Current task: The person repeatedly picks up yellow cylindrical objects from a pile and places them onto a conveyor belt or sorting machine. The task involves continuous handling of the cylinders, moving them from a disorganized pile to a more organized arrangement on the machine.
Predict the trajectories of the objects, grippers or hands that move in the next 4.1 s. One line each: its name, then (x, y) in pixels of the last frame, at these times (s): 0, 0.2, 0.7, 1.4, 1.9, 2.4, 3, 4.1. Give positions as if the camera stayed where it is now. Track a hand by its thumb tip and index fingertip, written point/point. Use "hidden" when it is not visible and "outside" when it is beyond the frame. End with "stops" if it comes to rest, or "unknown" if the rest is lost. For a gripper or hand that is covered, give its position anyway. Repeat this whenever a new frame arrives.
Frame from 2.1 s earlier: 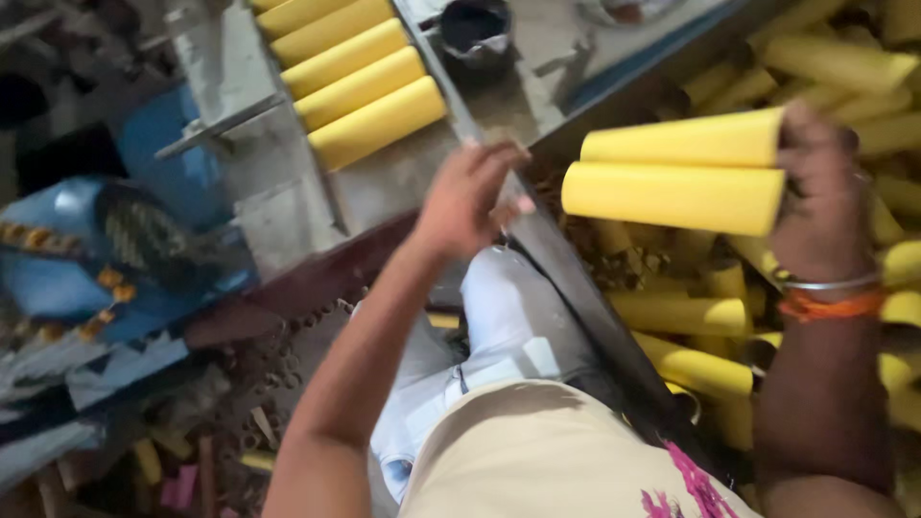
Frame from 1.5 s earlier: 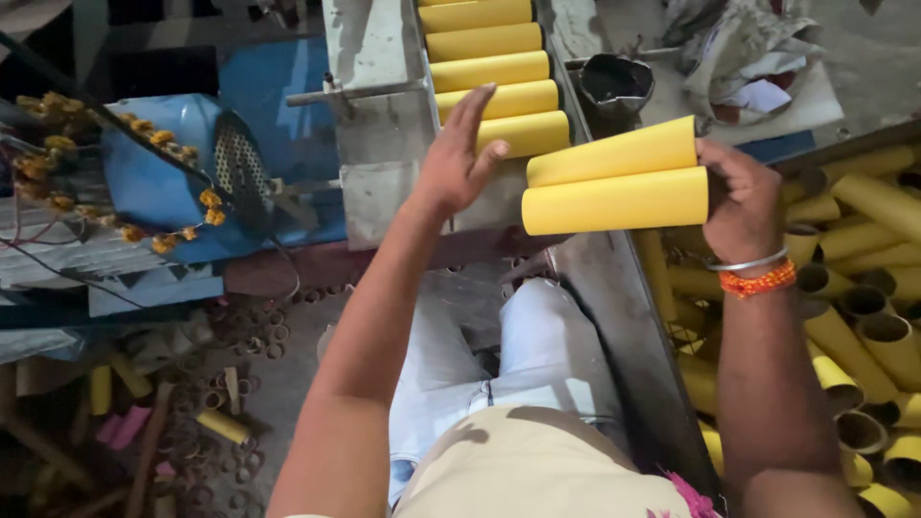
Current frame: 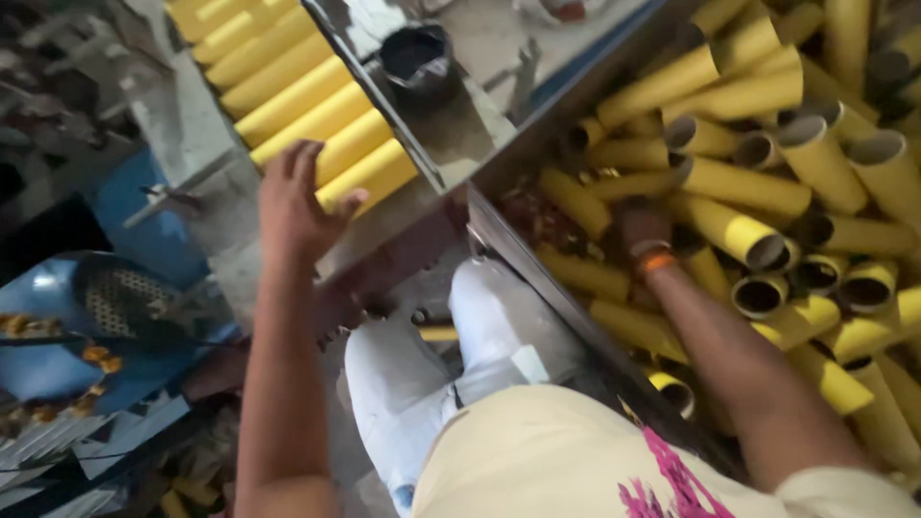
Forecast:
pair of yellow tubes: (350, 161) (300, 142) stops
pair of yellow tubes: (597, 199) (638, 200) (475, 156) (420, 190) (342, 203) (356, 173) (311, 154) (311, 154)
left hand: (363, 194)/(320, 144) (369, 191)/(322, 142) (337, 204)/(294, 157) (294, 200)/(269, 160) (360, 252)/(307, 177) (374, 211)/(325, 154) (356, 204)/(314, 163) (348, 209)/(311, 165)
right hand: (607, 230)/(610, 207) (690, 181)/(679, 169) (535, 133)/(540, 89) (451, 156)/(445, 131) (338, 174)/(326, 154) (542, 323)/(551, 299) (594, 332)/(614, 270) (634, 151)/(648, 132)

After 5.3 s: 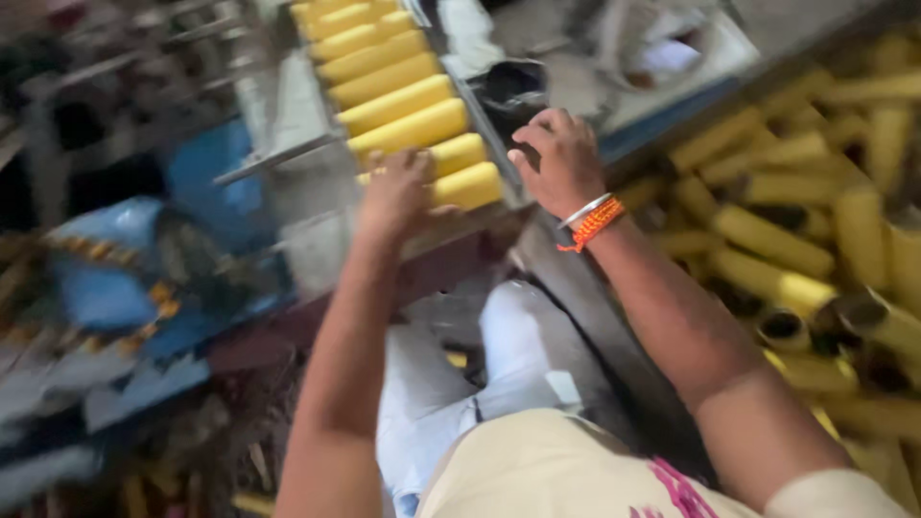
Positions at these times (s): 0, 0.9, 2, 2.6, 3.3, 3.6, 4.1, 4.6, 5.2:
pair of yellow tubes: (439, 173) (377, 62) stops
pair of yellow tubes: hidden (743, 242) (533, 157) (447, 172) (415, 146) stops
pair of yellow tubes: hidden hidden hidden hidden (628, 302) (623, 298) (612, 271) (672, 218) (456, 164)
left hand: (455, 214)/(428, 158) (606, 266)/(597, 207) (412, 167)/(387, 129) (452, 222)/(425, 167) (424, 204)/(398, 154) (426, 205)/(401, 156) (443, 196)/(412, 145) (422, 198)/(390, 154) (470, 219)/(425, 134)
right hand: (516, 156)/(520, 140) (796, 241)/(834, 230) (584, 127)/(581, 90) (640, 135)/(642, 121) (668, 304)/(663, 298) (664, 305)/(657, 297) (627, 241)/(616, 227) (727, 194)/(724, 173) (485, 141)/(479, 125)

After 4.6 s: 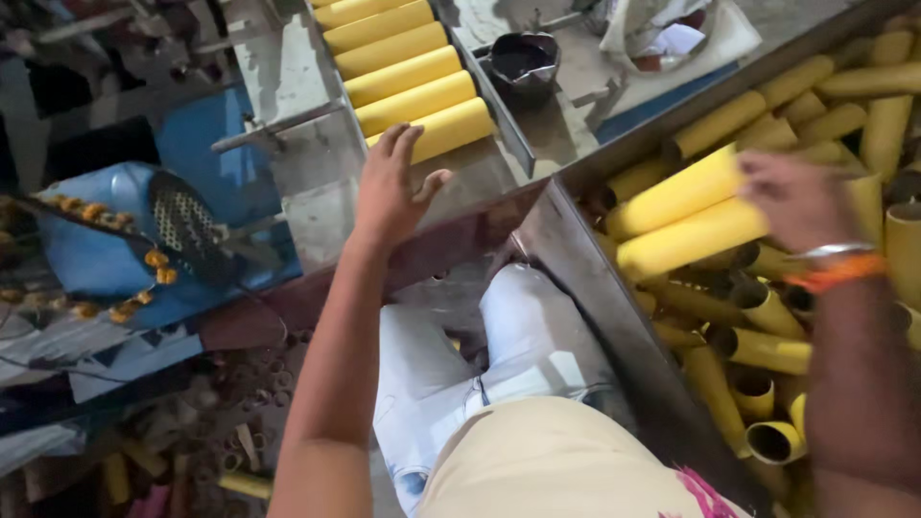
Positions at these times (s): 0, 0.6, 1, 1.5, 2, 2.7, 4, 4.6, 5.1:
pair of yellow tubes: (688, 214) (479, 145) (433, 144) (394, 55) stops
pair of yellow tubes: (663, 328) (663, 328) (663, 328) (609, 270) (685, 239) (579, 148) (447, 132) (411, 111) (411, 111)
left hand: (445, 175)/(416, 127) (492, 201)/(454, 109) (490, 180)/(476, 112) (664, 237)/(664, 199) (663, 253)/(664, 229) (437, 140)/(425, 129) (484, 175)/(465, 95) (652, 242)/(651, 200) (662, 237)/(654, 203)
right hand: (747, 192)/(745, 171) (514, 121)/(509, 105) (690, 204)/(692, 193) (631, 283)/(638, 277) (732, 238)/(744, 222) (659, 127)/(673, 100) (704, 201)/(712, 191) (667, 229)/(696, 211) (662, 192)/(668, 184)

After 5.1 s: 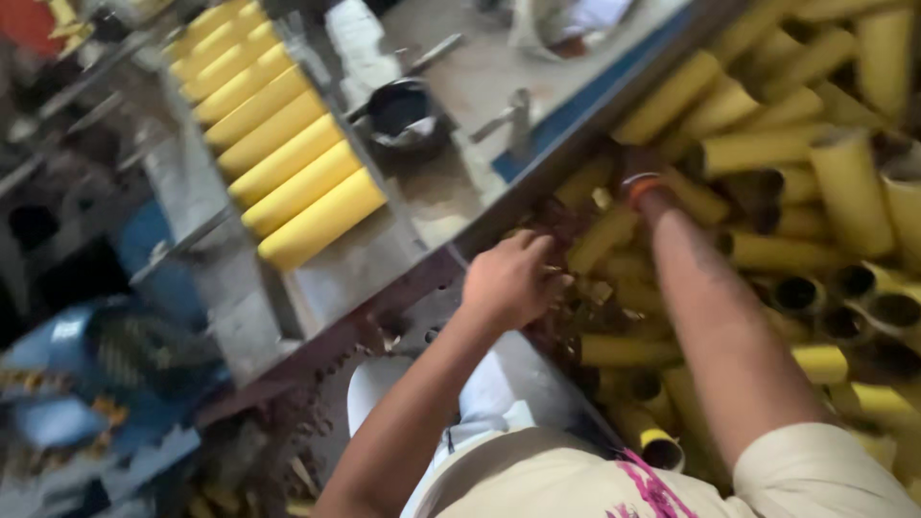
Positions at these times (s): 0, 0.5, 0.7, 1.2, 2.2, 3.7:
pair of yellow tubes: (597, 213) (643, 210) (554, 244) (289, 271) (296, 247) (296, 247)
left hand: (567, 281)/(552, 243) (552, 269)/(532, 217) (530, 282)/(487, 196) (314, 301)/(234, 222) (490, 385)/(495, 325) (569, 404)/(559, 392)
right hand: (606, 175)/(611, 164) (669, 173)/(651, 164) (628, 196)/(627, 176) (343, 207)/(330, 185) (570, 446)/(550, 421) (720, 466)/(634, 426)

